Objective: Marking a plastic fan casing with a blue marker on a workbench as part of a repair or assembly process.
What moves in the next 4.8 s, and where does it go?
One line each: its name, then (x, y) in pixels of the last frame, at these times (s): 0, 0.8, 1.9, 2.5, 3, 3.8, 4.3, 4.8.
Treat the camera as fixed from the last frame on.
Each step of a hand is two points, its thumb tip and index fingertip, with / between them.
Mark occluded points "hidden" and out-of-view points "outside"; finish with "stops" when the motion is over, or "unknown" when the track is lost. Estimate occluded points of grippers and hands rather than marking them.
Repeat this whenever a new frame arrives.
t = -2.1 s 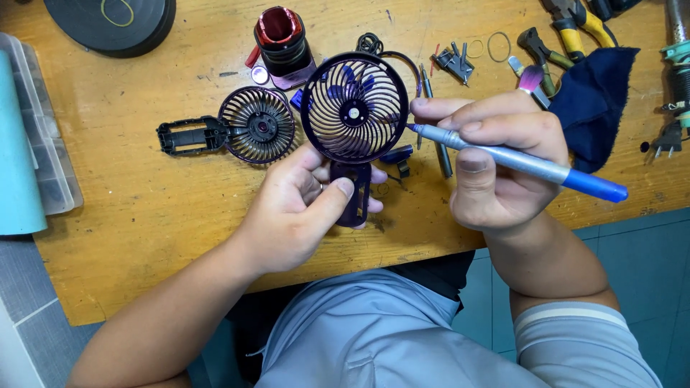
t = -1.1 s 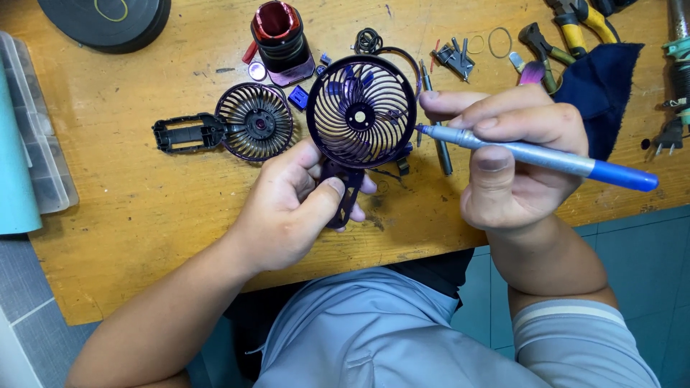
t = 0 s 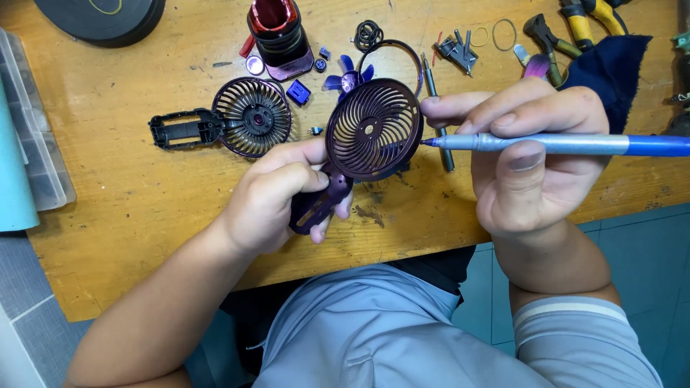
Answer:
purple plastic fan casing with handle: (359, 145) (351, 146) (343, 142) (342, 142) (341, 144) (341, 146) (340, 147) (344, 155)
blue and silver marker: (561, 144) (553, 153) (540, 182) (541, 184) (541, 179) (542, 184) (546, 176) (550, 165)
left hand: (323, 181)/(359, 175) (315, 179)/(337, 181) (305, 173)/(325, 175) (303, 172)/(322, 176) (298, 173)/(314, 175) (298, 173)/(303, 175) (299, 174)/(303, 178) (300, 179)/(290, 184)
right hand: (522, 145)/(505, 124) (514, 162)/(490, 133) (488, 182)/(475, 152) (490, 184)/(475, 160) (492, 182)/(472, 158) (488, 184)/(478, 157) (492, 176)/(478, 153) (508, 171)/(491, 143)

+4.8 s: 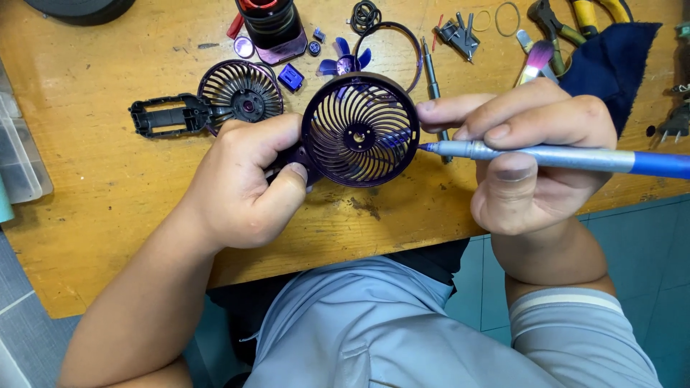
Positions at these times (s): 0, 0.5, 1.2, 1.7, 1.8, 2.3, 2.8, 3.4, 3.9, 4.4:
purple plastic fan casing with handle: (341, 144) (344, 149) (352, 164) (353, 169) (353, 171) (353, 173) (354, 179) (360, 185) (361, 131) (326, 135)
blue and silver marker: (564, 157) (567, 159) (574, 148) (568, 160) (566, 155) (557, 154) (553, 147) (492, 108) (507, 97) (544, 119)
left hand: (294, 170)/(284, 175) (295, 173)/(288, 179) (299, 181)/(283, 187) (300, 185)/(285, 186) (301, 185)/(282, 187) (296, 189)/(287, 190) (297, 192)/(286, 194) (310, 197)/(316, 189) (307, 123)/(284, 81) (255, 70)/outside
right hand: (518, 163)/(499, 132) (513, 162)/(498, 131) (527, 151)/(509, 128) (513, 160)/(503, 137) (509, 156)/(504, 131) (494, 154)/(483, 137) (493, 138)/(483, 131) (458, 112)/(458, 83) (489, 111)/(480, 65) (511, 125)/(518, 84)

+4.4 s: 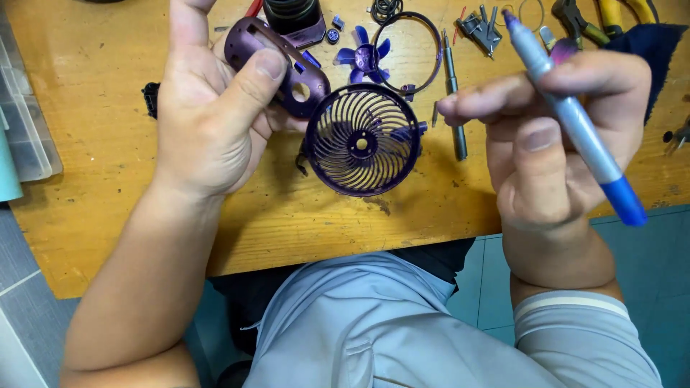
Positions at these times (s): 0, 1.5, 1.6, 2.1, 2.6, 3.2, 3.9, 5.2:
purple plastic fan casing with handle: (343, 127) (334, 113) (335, 113) (335, 127) (333, 132) (333, 136) (330, 142) (326, 153)
blue and silver marker: (575, 119) (529, 170) (532, 168) (543, 149) (537, 169) (552, 156) (532, 172) (516, 175)
left hand: (276, 57)/outside (261, 40)/(246, 3) (261, 41)/(246, 4) (272, 48)/(261, 8) (272, 50)/(261, 9) (274, 53)/(264, 9) (278, 61)/(270, 13) (291, 63)/(291, 15)
right hand: (540, 123)/(549, 82) (467, 168)/(453, 142) (470, 161)/(459, 139) (484, 148)/(467, 130) (476, 171)/(459, 152) (492, 157)/(470, 139) (470, 176)/(452, 154) (452, 181)/(434, 163)

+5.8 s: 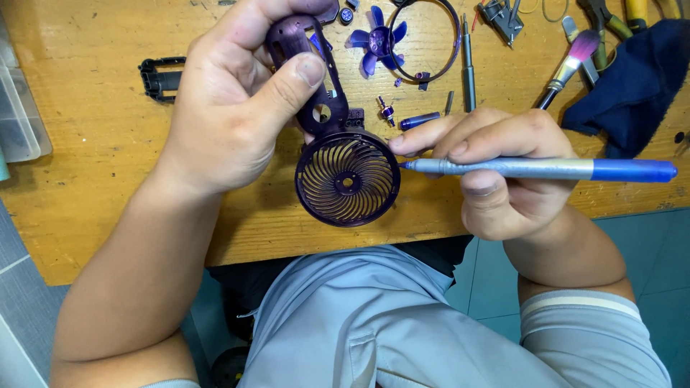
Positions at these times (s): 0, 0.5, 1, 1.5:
blue and silver marker: (539, 168) (534, 182) (527, 164) (523, 173)
left hand: (317, 59)/(320, 2) (317, 62)/(322, 8) (324, 67)/(316, 15) (326, 67)/(323, 20)
right hand: (477, 175)/(453, 155) (463, 192)/(448, 174) (469, 177)/(448, 158) (460, 186)/(446, 170)

